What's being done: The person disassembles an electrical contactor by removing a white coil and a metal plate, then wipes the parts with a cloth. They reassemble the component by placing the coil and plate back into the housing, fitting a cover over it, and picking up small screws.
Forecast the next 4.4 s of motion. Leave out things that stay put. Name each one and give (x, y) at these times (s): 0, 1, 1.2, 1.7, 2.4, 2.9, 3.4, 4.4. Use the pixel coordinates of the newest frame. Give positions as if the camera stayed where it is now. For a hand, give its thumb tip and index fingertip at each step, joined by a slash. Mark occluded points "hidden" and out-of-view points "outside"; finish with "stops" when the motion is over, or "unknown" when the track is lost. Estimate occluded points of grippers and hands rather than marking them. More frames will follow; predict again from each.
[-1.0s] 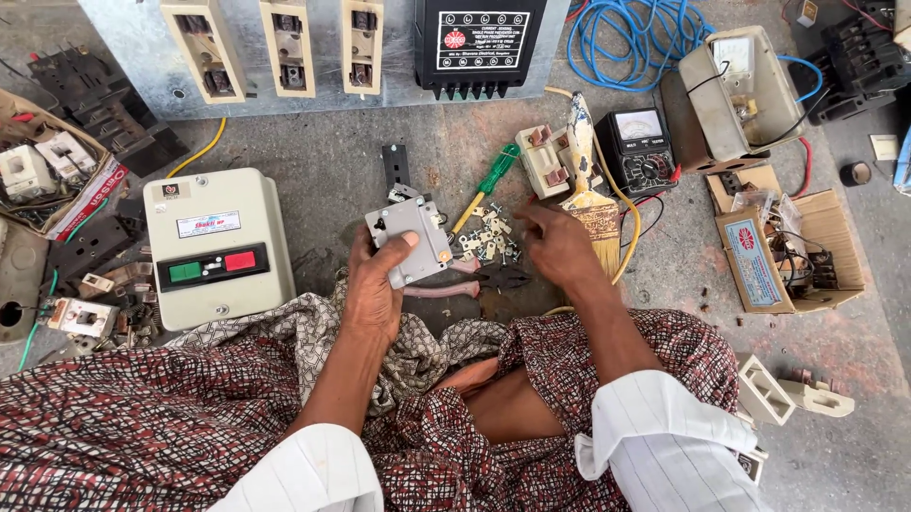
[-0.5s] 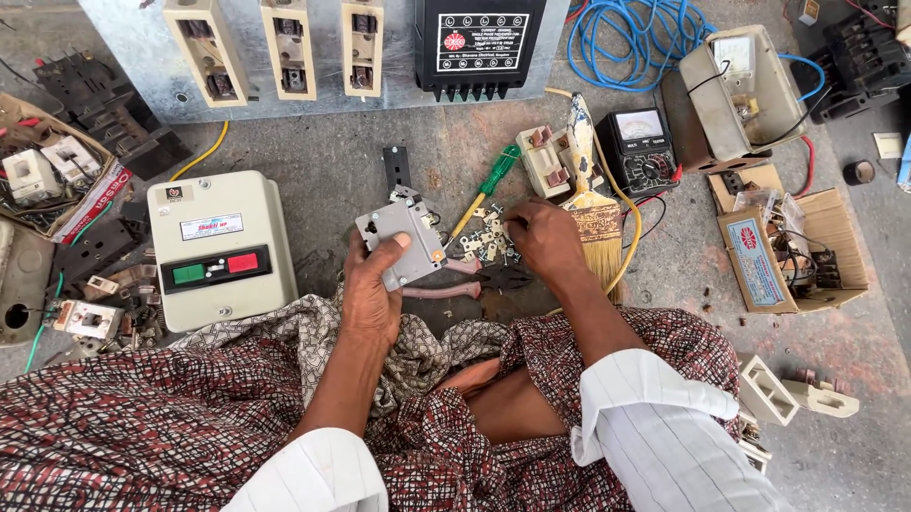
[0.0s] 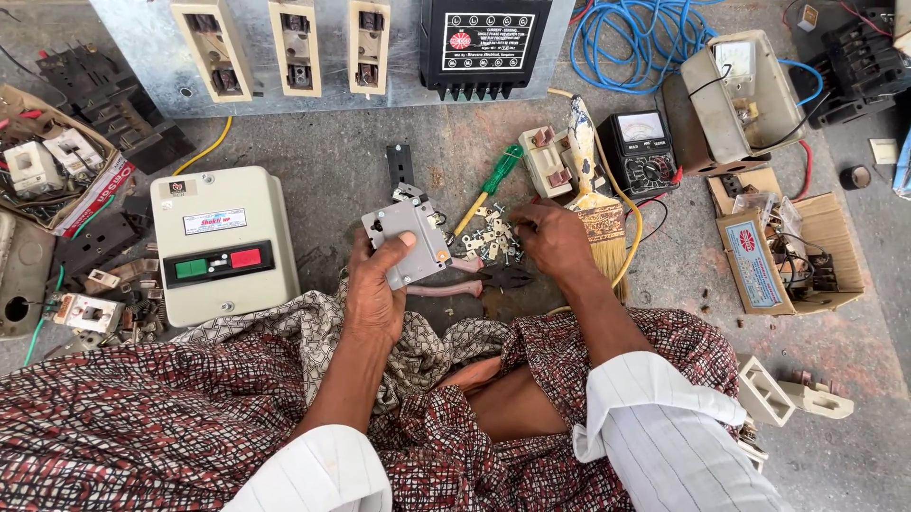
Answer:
grey contactor housing: (407, 242) (402, 239) (391, 233) (411, 246) (401, 244) (385, 237) (382, 237) (396, 246)
left hand: (410, 245)/(391, 216) (404, 243)/(386, 215) (394, 238)/(376, 211) (414, 251)/(394, 219) (404, 245)/(393, 217) (384, 238)/(372, 216) (382, 237)/(365, 215) (397, 246)/(373, 220)
right hand: (519, 229)/(511, 215) (537, 215)/(535, 211) (533, 224)/(528, 218) (515, 240)/(510, 230) (518, 272)/(508, 259) (505, 262)/(490, 246) (458, 268)/(444, 253) (449, 263)/(444, 250)

